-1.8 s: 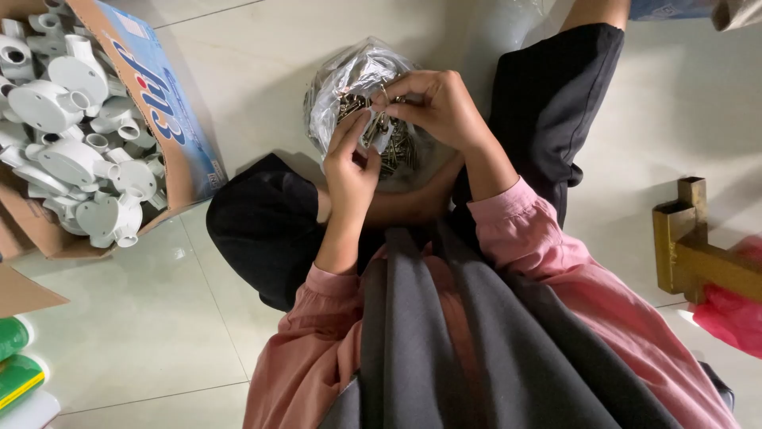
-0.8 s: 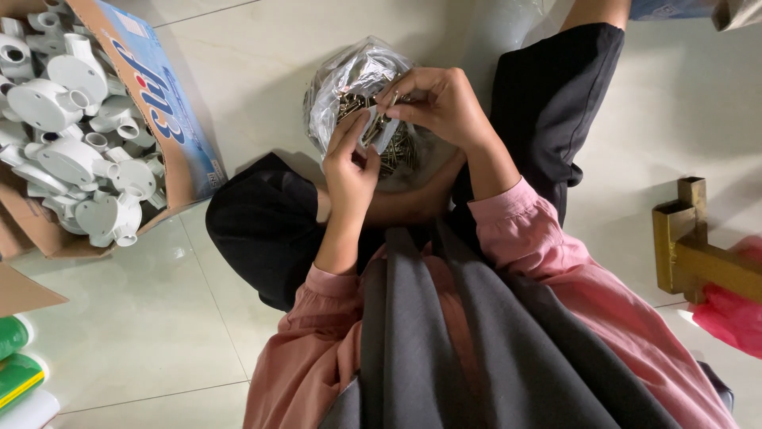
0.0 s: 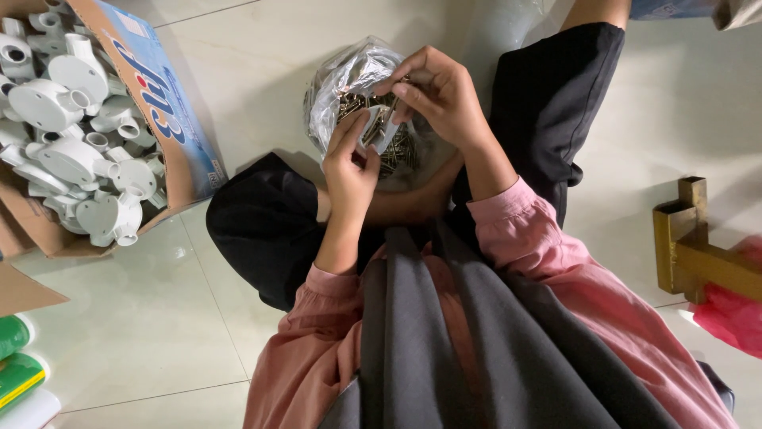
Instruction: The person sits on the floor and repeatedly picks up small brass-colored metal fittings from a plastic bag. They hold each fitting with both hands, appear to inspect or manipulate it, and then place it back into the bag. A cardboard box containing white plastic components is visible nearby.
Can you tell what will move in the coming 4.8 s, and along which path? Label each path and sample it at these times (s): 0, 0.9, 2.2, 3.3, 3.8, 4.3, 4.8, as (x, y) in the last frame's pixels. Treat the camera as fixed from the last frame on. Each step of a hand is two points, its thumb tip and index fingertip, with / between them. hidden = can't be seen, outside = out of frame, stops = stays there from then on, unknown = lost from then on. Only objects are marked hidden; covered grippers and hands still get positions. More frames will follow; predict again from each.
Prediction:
small clear plastic pouch: (377, 127) (371, 131) (356, 112) (349, 113) (353, 112) (357, 111) (374, 119)
handful of brass screws: hidden hidden hidden (387, 126) (388, 117) (401, 128) (405, 109)
left hand: (365, 146)/(369, 114) (363, 142)/(352, 125) (336, 128)/(347, 104) (326, 131)/(335, 106) (328, 130)/(338, 105) (339, 133)/(351, 110) (363, 145)/(381, 125)
right hand: (394, 85)/(396, 83) (385, 117)/(387, 114) (382, 148)/(386, 128) (390, 132)/(384, 128) (383, 117)/(386, 126) (388, 117)/(385, 126) (395, 108)/(401, 109)

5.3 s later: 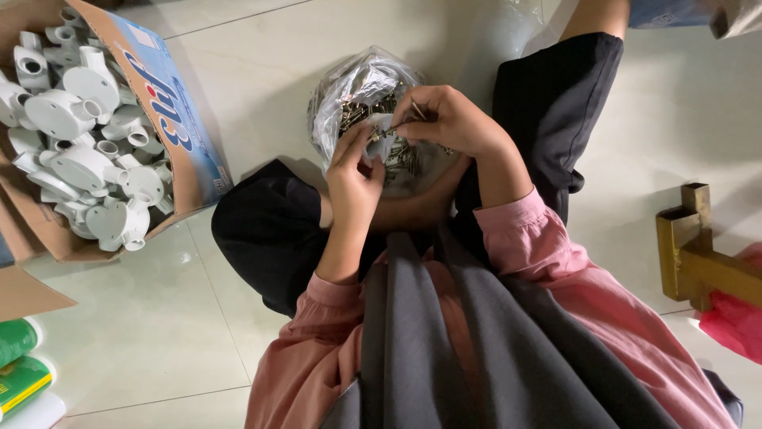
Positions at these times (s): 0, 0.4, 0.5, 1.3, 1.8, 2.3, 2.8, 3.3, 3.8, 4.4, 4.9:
right hand: (392, 131)/(391, 125) (389, 134)/(386, 123) (390, 132)/(385, 124) (392, 129)/(382, 121) (402, 110)/(388, 105) (397, 130)/(389, 134) (400, 136)/(378, 130) (400, 137)/(396, 127) (395, 131)/(395, 128) (390, 134)/(391, 125) (381, 136)/(379, 130)

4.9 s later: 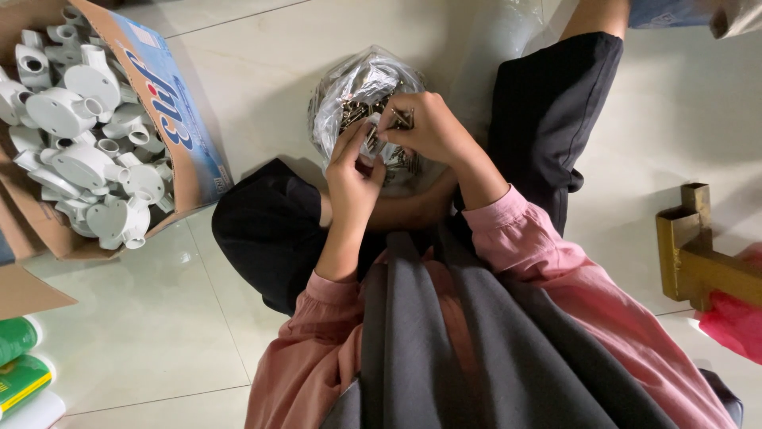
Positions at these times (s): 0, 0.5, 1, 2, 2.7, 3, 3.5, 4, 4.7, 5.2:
handful of brass screws: (401, 118) (394, 127) (408, 99) (398, 105) (392, 103) (387, 106) (391, 107) (388, 102) hidden hidden
left hand: (375, 157)/(368, 125) (372, 157)/(365, 124) (371, 157)/(369, 124) (375, 158)/(368, 122) (373, 158)/(368, 124) (373, 158)/(369, 125) (372, 159)/(368, 125) (372, 159)/(368, 125) (350, 158)/(362, 133) (341, 150)/(355, 129)
right hand: (382, 134)/(380, 128) (376, 144)/(365, 140) (395, 92)/(383, 99) (380, 103)/(381, 118) (390, 85)/(373, 103) (385, 90)/(361, 105) (392, 88)/(359, 102) (386, 91)/(356, 87) (384, 128)/(375, 113) (382, 121)/(375, 102)

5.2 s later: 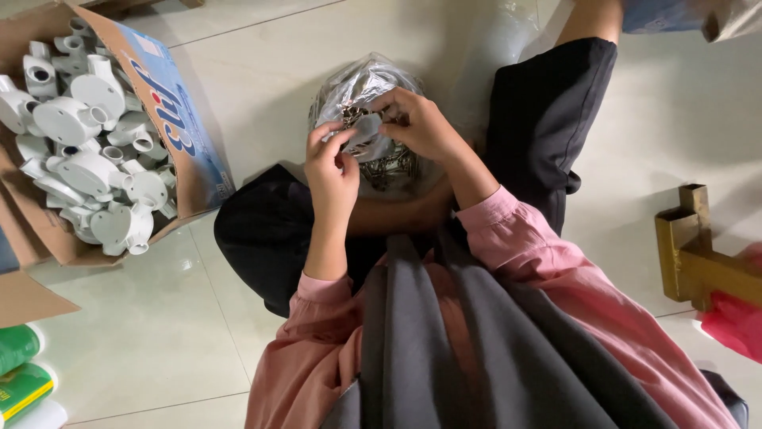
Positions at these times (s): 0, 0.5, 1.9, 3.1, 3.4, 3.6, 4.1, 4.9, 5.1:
handful of brass screws: hidden hidden hidden (385, 156) (408, 129) (419, 119) (413, 117) (394, 129) (393, 132)
left hand: (341, 155)/(354, 134) (345, 154)/(364, 127) (360, 152)/(360, 124) (346, 138)/(353, 118) (353, 146)/(366, 128) (360, 151)/(367, 125) (367, 154)/(370, 125) stops
right hand: (381, 126)/(374, 107) (383, 176)/(388, 179) (368, 161)/(373, 158) (381, 163)/(381, 165) (395, 143)/(394, 138) (403, 132)/(403, 129) (398, 120)/(398, 115) (378, 136)/(376, 133) (379, 139)/(373, 135)

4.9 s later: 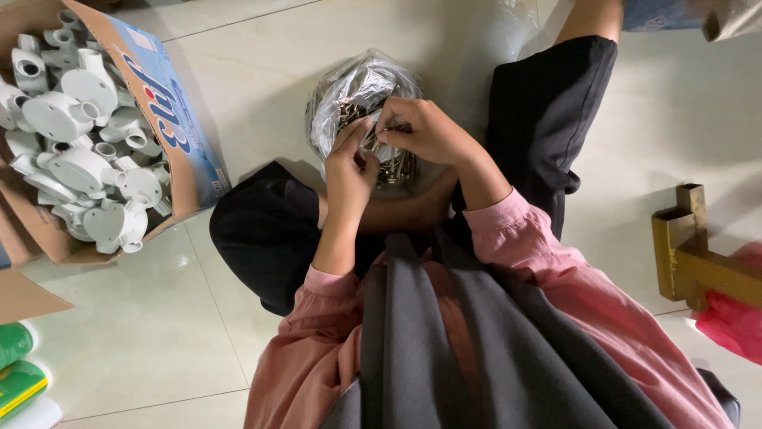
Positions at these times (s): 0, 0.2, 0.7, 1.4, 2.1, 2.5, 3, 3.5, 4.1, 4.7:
right hand: (378, 133)/(376, 130) (378, 136)/(373, 132) (389, 123)/(393, 119) (382, 133)/(384, 118) (389, 136)/(389, 124) (378, 137)/(380, 124) (368, 133)/(372, 123) (362, 142)/(365, 129) (372, 141)/(374, 122) (371, 136)/(364, 129)

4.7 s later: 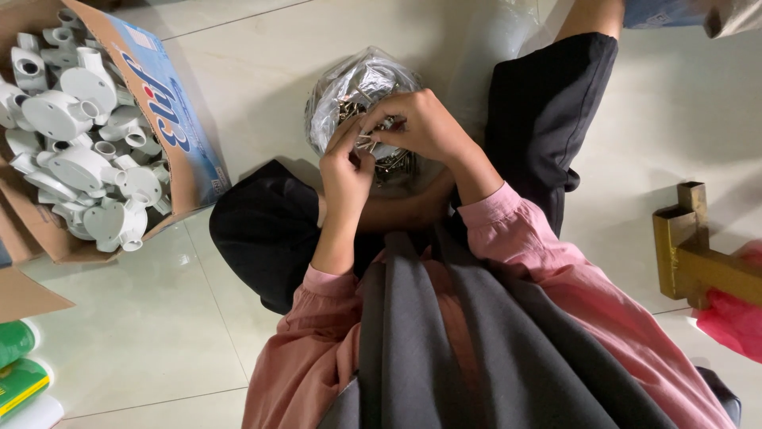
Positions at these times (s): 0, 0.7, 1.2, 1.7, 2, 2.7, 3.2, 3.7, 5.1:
handful of brass screws: hidden hidden hidden hidden hidden hidden hidden (413, 145) (409, 116)
left hand: (360, 149)/(367, 116) (358, 154)/(371, 113) (358, 151)/(365, 120) (358, 149)/(367, 118) (354, 147)/(365, 117) (352, 144)/(367, 124) (354, 139)/(364, 125) (347, 137)/(355, 120) (357, 142)/(366, 124)
right hand: (371, 135)/(363, 127) (372, 116)/(374, 108) (370, 126)/(365, 113) (399, 146)/(401, 150) (369, 178)/(373, 171) (371, 162)/(373, 159) (371, 157)/(373, 164) (411, 137)/(408, 153) (381, 127)/(383, 123)

